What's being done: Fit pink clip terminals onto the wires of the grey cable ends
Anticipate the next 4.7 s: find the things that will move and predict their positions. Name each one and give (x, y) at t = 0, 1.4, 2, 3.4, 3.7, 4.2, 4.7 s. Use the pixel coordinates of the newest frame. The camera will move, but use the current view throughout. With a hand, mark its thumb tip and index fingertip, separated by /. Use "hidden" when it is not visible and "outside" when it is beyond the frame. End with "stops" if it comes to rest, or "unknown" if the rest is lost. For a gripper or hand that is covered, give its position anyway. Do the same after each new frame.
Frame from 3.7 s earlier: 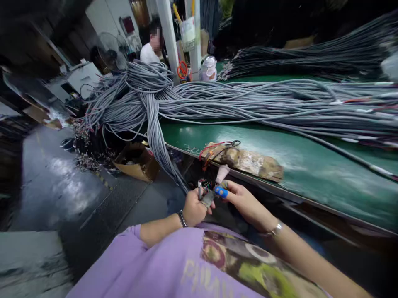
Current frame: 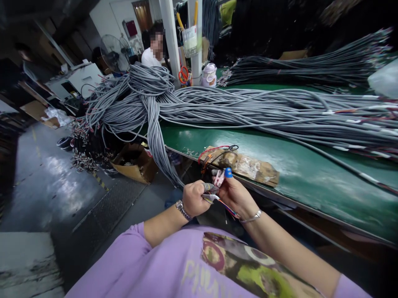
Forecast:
grey cable with coloured wire ends: hidden (192, 191) (207, 206) (210, 201) (207, 196) (207, 200) (205, 196)
left hand: (212, 192)/(213, 191) (195, 183)/(211, 187) (212, 199)/(212, 192) (219, 206)/(212, 210) (211, 195)/(207, 200) (219, 206)/(213, 209) (211, 196)/(208, 201)
right hand: (225, 167)/(217, 174) (232, 205)/(230, 202) (203, 222)/(205, 225) (214, 196)/(217, 200) (215, 195)/(218, 199) (212, 200)/(214, 203) (213, 193)/(217, 199)

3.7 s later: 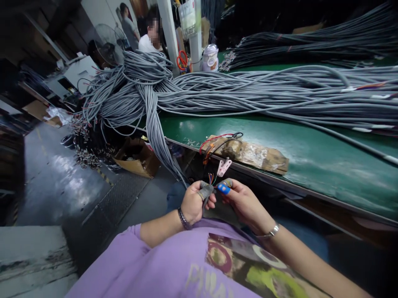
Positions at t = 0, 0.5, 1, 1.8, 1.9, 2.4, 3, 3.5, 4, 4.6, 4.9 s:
left hand: (214, 185)/(210, 191) (222, 197)/(216, 200) (214, 187)/(211, 192) (210, 180)/(209, 185) (211, 182)/(208, 187) (213, 187)/(209, 194) (210, 185)/(204, 192) (213, 182)/(214, 184) (217, 182)/(215, 185) (219, 183)/(212, 190) (221, 183)/(215, 189)
right hand: (218, 186)/(221, 189) (215, 191)/(217, 194) (216, 183)/(220, 189) (215, 184)/(220, 189) (216, 183)/(219, 188) (213, 183)/(216, 186) (225, 179)/(230, 183) (226, 159)/(216, 169) (228, 156)/(219, 166) (227, 160)/(220, 168) (233, 158)/(222, 168)

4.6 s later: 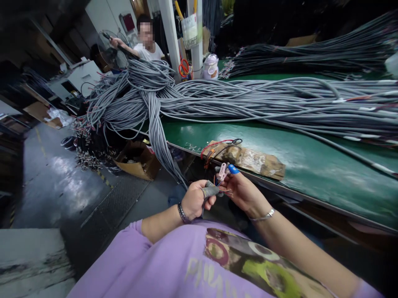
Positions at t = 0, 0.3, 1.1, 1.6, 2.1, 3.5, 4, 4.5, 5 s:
grey cable with coloured wire ends: (214, 189) (215, 189) (213, 191) (211, 189) (214, 187) (213, 186) (212, 189) (214, 201) (215, 197)
left hand: (220, 187)/(213, 194) (222, 187)/(216, 193) (219, 192)/(214, 198) (214, 187)/(210, 193) (219, 185)/(214, 191) (217, 184)/(214, 190) (216, 188)/(213, 193) (228, 211)/(223, 211) (227, 199)/(225, 206)
right hand: (228, 165)/(221, 172) (233, 163)/(223, 173) (223, 185)/(221, 188) (221, 187)/(223, 190) (230, 162)/(221, 170) (229, 162)/(221, 170) (233, 165)/(220, 177) (213, 202)/(218, 203) (220, 194)/(221, 197)

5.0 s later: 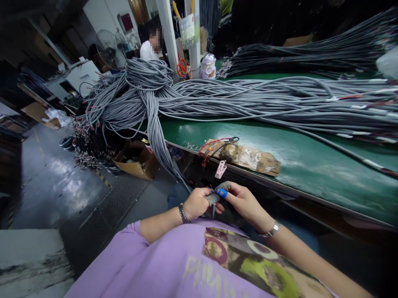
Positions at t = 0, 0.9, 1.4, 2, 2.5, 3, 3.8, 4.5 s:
grey cable with coloured wire ends: (213, 195) (209, 192) (209, 190) (210, 184) (211, 185) (209, 184) (211, 191) (212, 195)
left hand: (225, 196)/(223, 203) (219, 192)/(216, 202) (215, 188)/(215, 201) (218, 181)/(218, 192) (219, 184)/(219, 195) (215, 181)/(217, 189) (221, 194)/(217, 200) (226, 198)/(220, 206)
right hand: (218, 191)/(219, 194) (213, 186)/(215, 189) (215, 184)/(219, 190) (228, 161)/(217, 171) (231, 160)/(219, 172) (226, 161)/(217, 170) (216, 189)/(219, 190) (218, 191)/(221, 196)

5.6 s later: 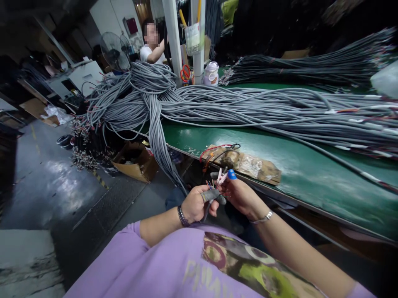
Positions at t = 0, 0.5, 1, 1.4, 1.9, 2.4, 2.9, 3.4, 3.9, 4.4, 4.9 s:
grey cable with coloured wire ends: (211, 191) (212, 191) (209, 192) (212, 191) (210, 193) (211, 197) (210, 193) (212, 191) (210, 192) (211, 190) (212, 199)
left hand: (220, 190)/(220, 198) (222, 190)/(221, 198) (218, 192)/(216, 199) (222, 189)/(220, 197) (218, 192)/(218, 202) (219, 197)/(215, 206) (217, 191)/(218, 199) (220, 189)/(219, 198) (217, 191)/(217, 199) (219, 188)/(218, 195) (226, 204)/(219, 209)
right hand: (228, 169)/(217, 180) (228, 168)/(218, 177) (226, 169)/(219, 177) (227, 169)/(219, 175) (227, 172)/(219, 179) (216, 193)/(219, 196) (226, 176)/(220, 185) (229, 168)/(220, 176) (227, 168)/(220, 176) (226, 170)/(220, 175) (216, 194)/(221, 197)

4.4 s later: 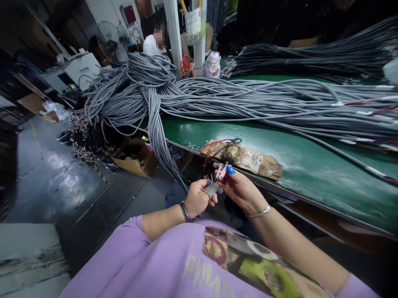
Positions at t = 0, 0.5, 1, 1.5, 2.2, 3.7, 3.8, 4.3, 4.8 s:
grey cable with coloured wire ends: (211, 185) (212, 194) (209, 193) (211, 195) (212, 195) (210, 183) (211, 184) (209, 189) (206, 188)
left hand: (218, 183)/(217, 190) (225, 198)/(218, 203) (220, 192)/(217, 201) (221, 200)/(220, 204) (224, 199)/(220, 207) (220, 184)/(220, 192) (220, 185)/(220, 193) (218, 188)/(217, 196) (214, 186)/(211, 196)
right hand: (226, 165)/(220, 170) (215, 189)/(220, 192) (223, 195)/(221, 192) (222, 186)/(221, 187) (216, 190)/(218, 195) (229, 160)/(218, 170) (227, 160)/(219, 169) (228, 174)/(220, 182) (218, 189)/(219, 191)

